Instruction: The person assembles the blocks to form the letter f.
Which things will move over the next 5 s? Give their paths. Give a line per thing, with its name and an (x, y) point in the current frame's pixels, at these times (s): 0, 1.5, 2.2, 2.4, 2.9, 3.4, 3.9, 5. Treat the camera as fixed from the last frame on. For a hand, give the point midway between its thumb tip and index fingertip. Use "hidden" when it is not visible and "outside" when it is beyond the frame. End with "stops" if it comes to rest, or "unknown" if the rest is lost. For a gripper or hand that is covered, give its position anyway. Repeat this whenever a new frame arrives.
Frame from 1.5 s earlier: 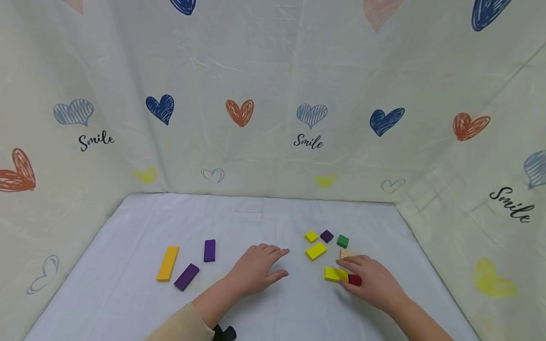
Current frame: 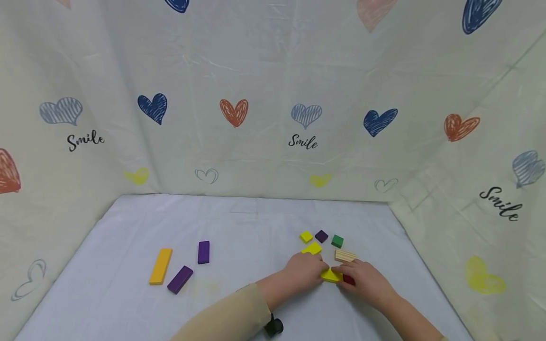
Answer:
yellow rectangular block: (331, 276) (285, 270) (258, 279) (258, 283) (261, 285) stops
left hand: (332, 277) (289, 273) (261, 283) (262, 287) (260, 292) (264, 280) (267, 283) (260, 277)
right hand: (343, 280) (299, 272) (270, 278) (269, 281) (270, 279) (274, 280) (273, 285) (273, 285)

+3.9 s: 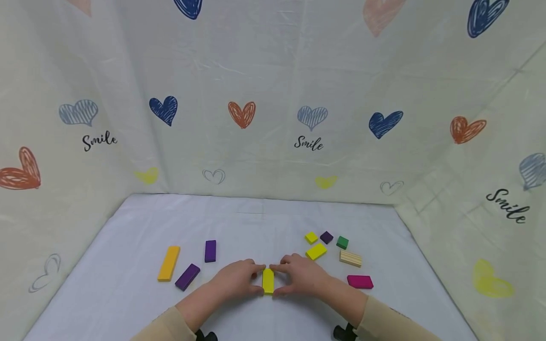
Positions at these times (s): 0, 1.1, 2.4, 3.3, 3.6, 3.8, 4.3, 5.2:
purple rectangular block: (188, 277) (188, 277) (188, 277) (190, 276) (191, 275) (192, 275) (192, 273) (206, 269)
left hand: (272, 282) (266, 276) (194, 269) (198, 277) (199, 276) (200, 276) (201, 274) (215, 263)

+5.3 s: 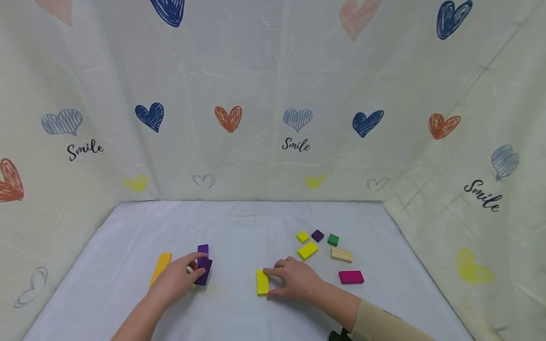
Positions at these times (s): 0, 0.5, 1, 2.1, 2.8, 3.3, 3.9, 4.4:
purple rectangular block: (203, 272) (229, 262) (250, 253) (262, 258) stops
left hand: (212, 265) (238, 255) (258, 249) (269, 255) (270, 256) (269, 260) stops
right hand: (272, 287) (273, 288) (272, 288) (272, 287) (272, 288) (271, 282) (271, 275) (270, 275)

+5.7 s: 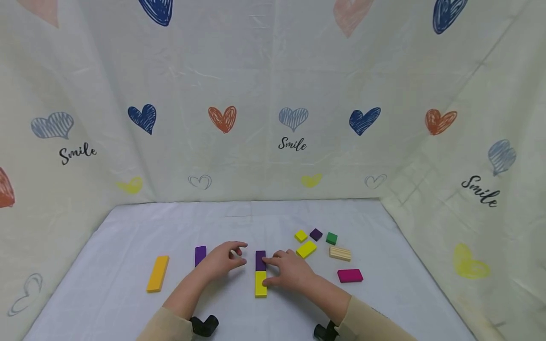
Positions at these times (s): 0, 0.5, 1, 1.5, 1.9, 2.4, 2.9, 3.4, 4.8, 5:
long orange block: (158, 274) (158, 274) (158, 274) (158, 273) (158, 273) (158, 272) (159, 257) (207, 240) (260, 235) (261, 235)
left hand: (254, 255) (214, 249) (177, 254) (168, 264) (167, 265) (167, 263) (167, 247) (211, 229) (265, 227) (265, 228)

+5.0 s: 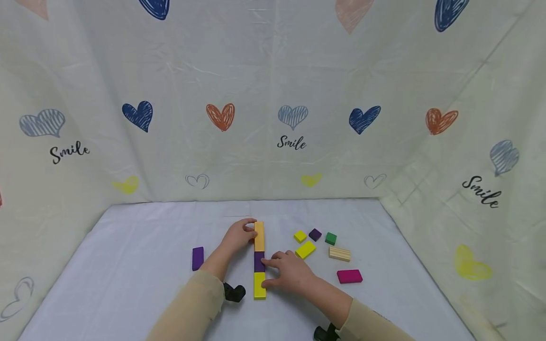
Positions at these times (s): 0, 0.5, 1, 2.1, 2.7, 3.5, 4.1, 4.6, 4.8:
yellow rectangular block: (259, 286) (261, 288) (260, 294) (262, 303) stops
purple rectangular block: (259, 261) (260, 263) (260, 269) (261, 277) stops
long orange block: (259, 236) (260, 238) (260, 245) (259, 250) stops
left hand: (264, 228) (264, 231) (264, 238) (264, 242) (265, 243) (262, 242) (234, 243) (209, 249) (208, 252)
right hand: (268, 276) (268, 277) (269, 284) (269, 287) (268, 279) stops

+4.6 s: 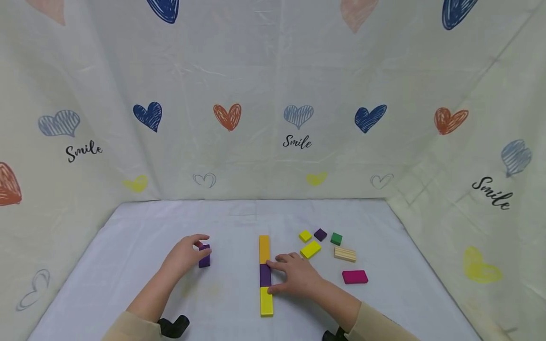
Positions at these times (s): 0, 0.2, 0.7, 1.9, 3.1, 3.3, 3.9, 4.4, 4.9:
purple rectangular block: (205, 256) (205, 256) (204, 253) (219, 243) (247, 242) stops
left hand: (215, 246) (214, 249) (212, 255) (227, 244) (255, 243) (255, 243) stops

